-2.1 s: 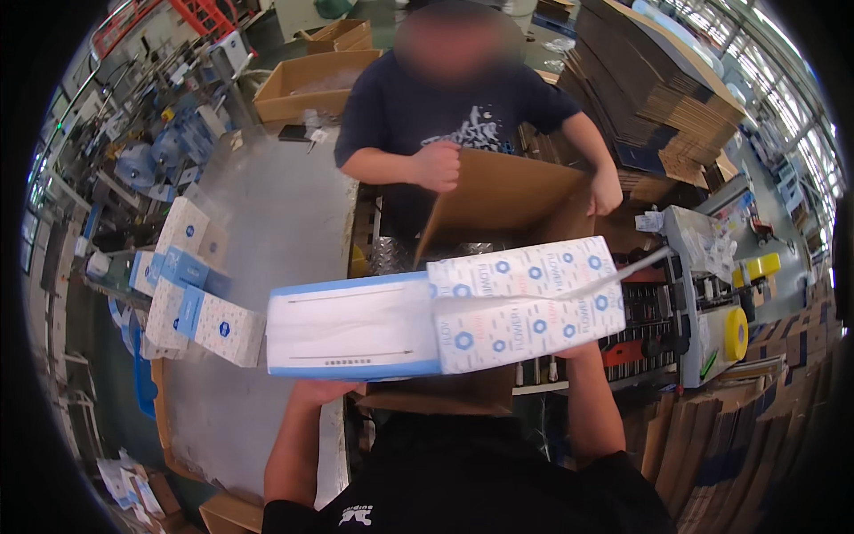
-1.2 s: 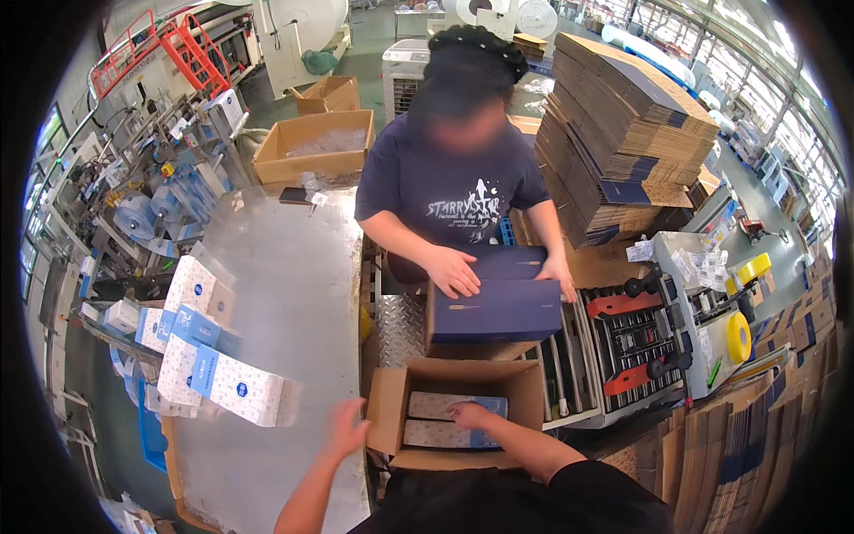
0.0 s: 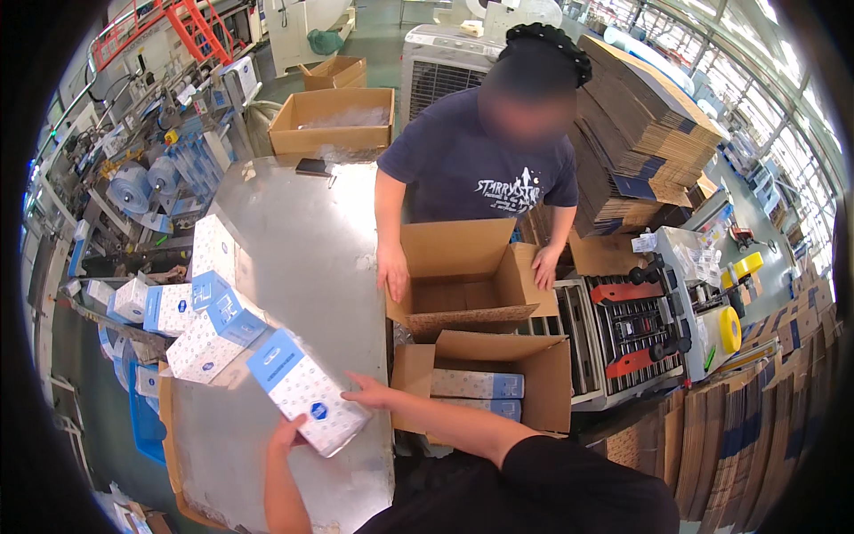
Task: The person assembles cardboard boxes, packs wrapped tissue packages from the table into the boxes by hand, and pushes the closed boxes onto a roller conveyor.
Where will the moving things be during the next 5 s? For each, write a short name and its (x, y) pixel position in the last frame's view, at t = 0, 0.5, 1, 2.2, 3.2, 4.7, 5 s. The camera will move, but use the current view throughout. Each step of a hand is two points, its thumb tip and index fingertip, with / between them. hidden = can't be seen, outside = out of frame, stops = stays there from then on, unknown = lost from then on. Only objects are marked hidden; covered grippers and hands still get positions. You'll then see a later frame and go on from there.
blue and white tissue pack: (307, 392) (390, 417) (495, 386) (472, 379) hidden hidden hidden
bunch of three tissue packs: hidden hidden hidden hidden (206, 326) (295, 380) (296, 374)
left hand: (305, 417)/(294, 405) (385, 422)/(371, 393) (471, 386)/(467, 357) (348, 417)/(334, 392) (194, 337)/(165, 332) (261, 402)/(239, 385) (255, 394)/(268, 395)
right hand: (342, 397)/(339, 380) (434, 428)/(432, 363) (518, 402)/(532, 368) (466, 394)/(459, 385) (228, 307)/(228, 286) (328, 378)/(348, 345) (321, 373)/(323, 346)

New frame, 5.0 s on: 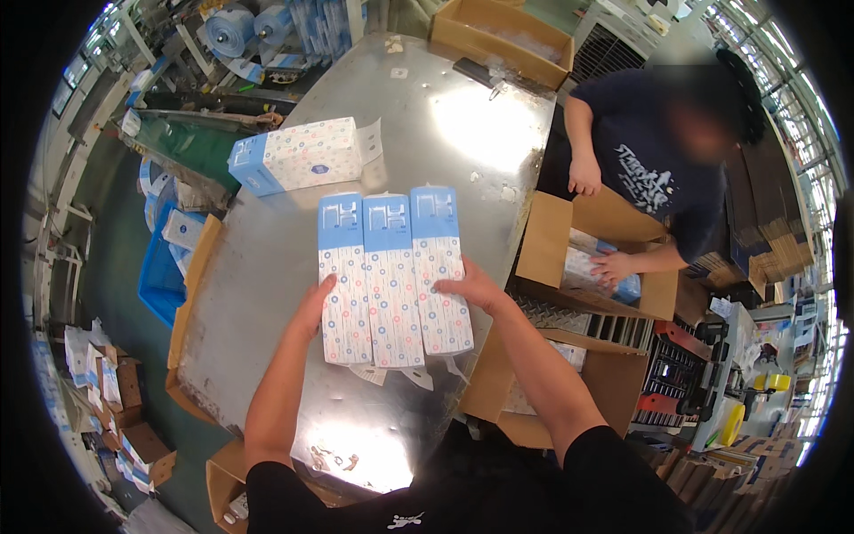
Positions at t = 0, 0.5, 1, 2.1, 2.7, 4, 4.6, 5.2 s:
cardboard box with navy flaps: (567, 387) (567, 387) (567, 387) (509, 370) (552, 377) (626, 380) (684, 367) (746, 401)
bunch of three tissue packs: (394, 278) (514, 326) (593, 398) (550, 391) (585, 386) hidden hidden hidden
left hand: (333, 283)/(343, 286) (416, 390)/(417, 323) (551, 386)/(577, 350) (528, 371)/(547, 352) (538, 380)/(539, 378) (567, 365)/(548, 350) (654, 344)/(645, 326) (549, 393)/(548, 386)
right hand: (435, 291)/(440, 260) (566, 401)/(550, 373) (576, 473)/(583, 460) (606, 363)/(609, 360) (587, 423)/(602, 397) (632, 350)/(645, 341) (684, 350)/(695, 348) (745, 445)/(753, 438)

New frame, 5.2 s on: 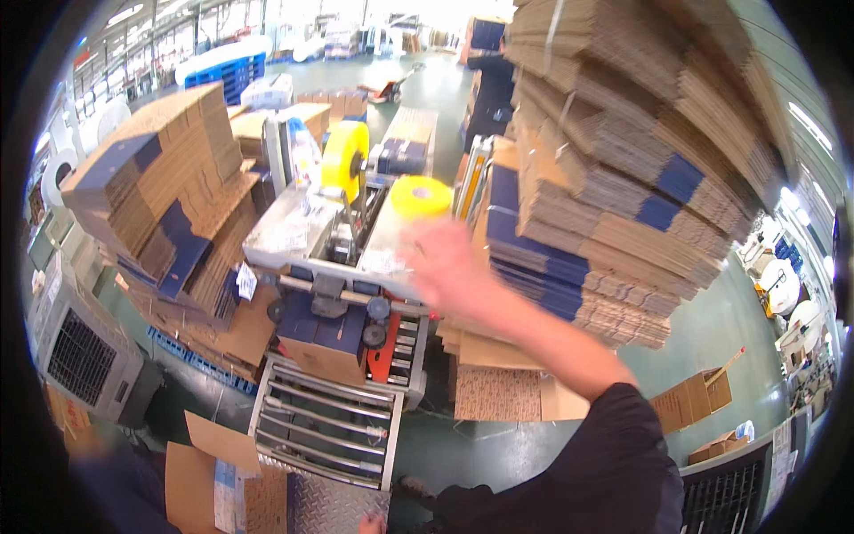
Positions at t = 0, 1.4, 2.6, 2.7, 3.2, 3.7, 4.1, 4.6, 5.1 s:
cardboard box with navy flaps: hidden hidden outside outside outside (369, 527) outside (287, 478) (291, 471)
left hand: (379, 503)/(375, 496) (356, 505)/(336, 487) outside outside outside outside outside outside outside

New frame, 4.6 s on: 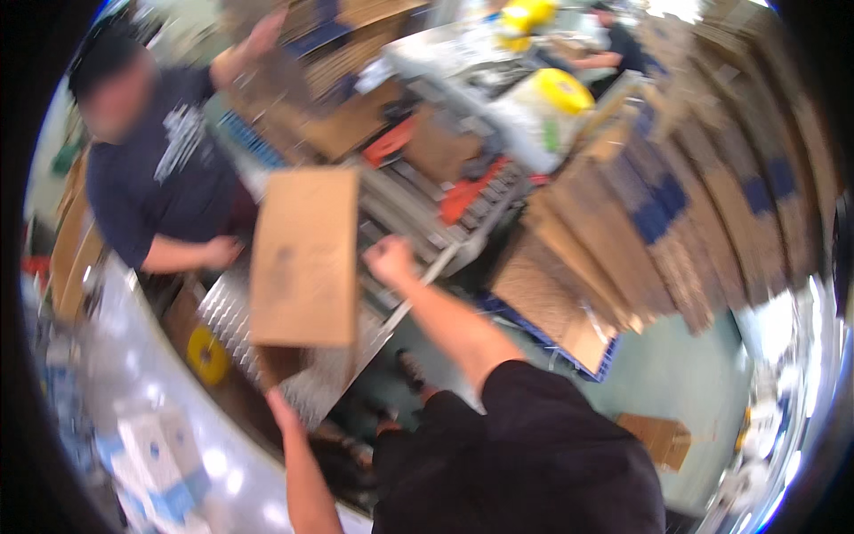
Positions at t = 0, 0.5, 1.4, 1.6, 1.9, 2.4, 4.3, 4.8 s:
cardboard box with navy flaps: (307, 267) (320, 263) (329, 303) (337, 336) (347, 336) (284, 361) (287, 402) (287, 402)
blue and white tissue pack: hidden hidden (168, 514) (168, 514) (168, 514) (162, 525) (289, 380) (293, 396)
blue and white tissue pack: hidden (161, 454) (161, 454) (161, 454) (161, 454) (161, 454) (161, 454) (165, 486)
left hand: (274, 385)/(278, 377) (291, 360)/(284, 352) (285, 360)/(250, 344) (282, 388)/(250, 373) (313, 387)/(292, 381) (192, 485)/(166, 482) (338, 407)/(331, 383) (178, 493)/(153, 497)
right hand: (374, 253)/(385, 243) (350, 176)/(364, 150) (320, 403)/(319, 394) (362, 281)/(365, 239) (371, 285)/(378, 285) (281, 313)/(265, 281) (340, 358)/(315, 346) (324, 365)/(315, 362)

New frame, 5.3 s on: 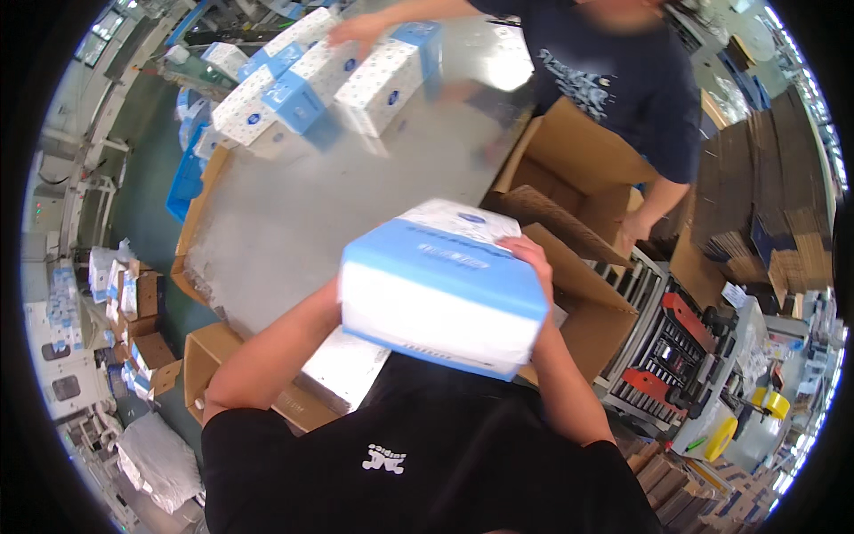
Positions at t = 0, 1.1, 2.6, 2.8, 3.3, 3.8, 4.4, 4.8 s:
blue and white tissue pack: (444, 287) (520, 307) (461, 282) (461, 282) (461, 282) hidden hidden hidden
blue and white tissue pack: hidden (263, 113) (272, 175) (269, 183) (396, 164) (392, 162) (398, 202) (468, 197)
blue and white tissue pack: hidden hidden (359, 78) (380, 104) (449, 174) (440, 172) (449, 208) (550, 244)
blue and white tissue pack: hidden hidden (229, 79) (229, 79) (274, 80) (327, 118) (347, 184) (377, 135)
left hand: (401, 242)/(435, 248) (275, 353)/(269, 349) (265, 190)/(252, 141) (269, 191)/(247, 158) (322, 78)/(316, 48) (349, 180)/(367, 180) (348, 190)/(354, 184) (345, 204)/(342, 167)
right hand: (474, 301)/(508, 251) (529, 299)/(525, 290) (392, 97)/(395, 46) (399, 140)/(421, 89) (419, 165)/(462, 118) (419, 171)/(459, 125) (437, 200)/(445, 193) (466, 310)/(504, 267)

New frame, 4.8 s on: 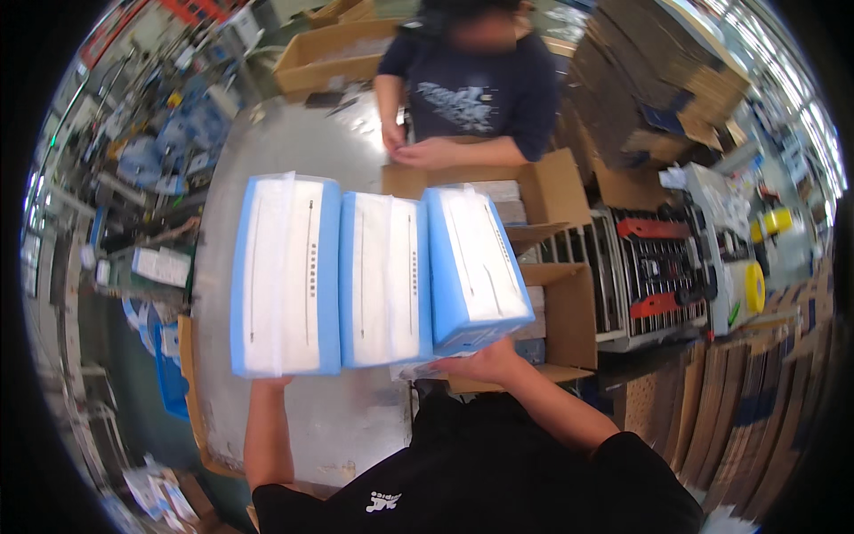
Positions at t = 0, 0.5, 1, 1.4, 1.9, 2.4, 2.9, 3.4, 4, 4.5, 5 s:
cardboard box with navy flaps: (547, 327) (547, 327) (547, 327) (547, 327) (547, 327) (537, 334) (556, 333) (563, 330) (618, 273) (664, 258) (669, 256)
blue and white tissue pack: (384, 279) (525, 343) (518, 340) (512, 338) (506, 335) (540, 336) hidden hidden hidden hidden hidden
blue and white tissue pack: (474, 271) (518, 386) (474, 365) (469, 371) (494, 368) (494, 368) (494, 368) hidden hidden hidden hidden
blue and white tissue pack: (287, 276) (492, 311) (488, 306) (488, 315) (507, 298) (530, 302) (530, 302) hidden hidden hidden hidden
left hand: (300, 338)/(282, 309) (479, 339)/(484, 293) (491, 312)/(487, 289) (462, 333)/(477, 296) (510, 300)/(499, 273) (474, 317)/(470, 289) (542, 345)/(546, 323) (526, 335)/(532, 307) (573, 275)/(553, 264) (623, 262)/(604, 252) (463, 367)/(461, 363)
right hand: (432, 368)/(441, 317) (528, 421)/(531, 417) (549, 359)/(551, 351) (548, 358)/(555, 338) (545, 343)/(546, 321) (615, 346)/(616, 348) (576, 404)/(567, 371) (598, 327)/(616, 325) (619, 256)/(633, 241) (633, 264)/(648, 252) (579, 426)/(578, 422)

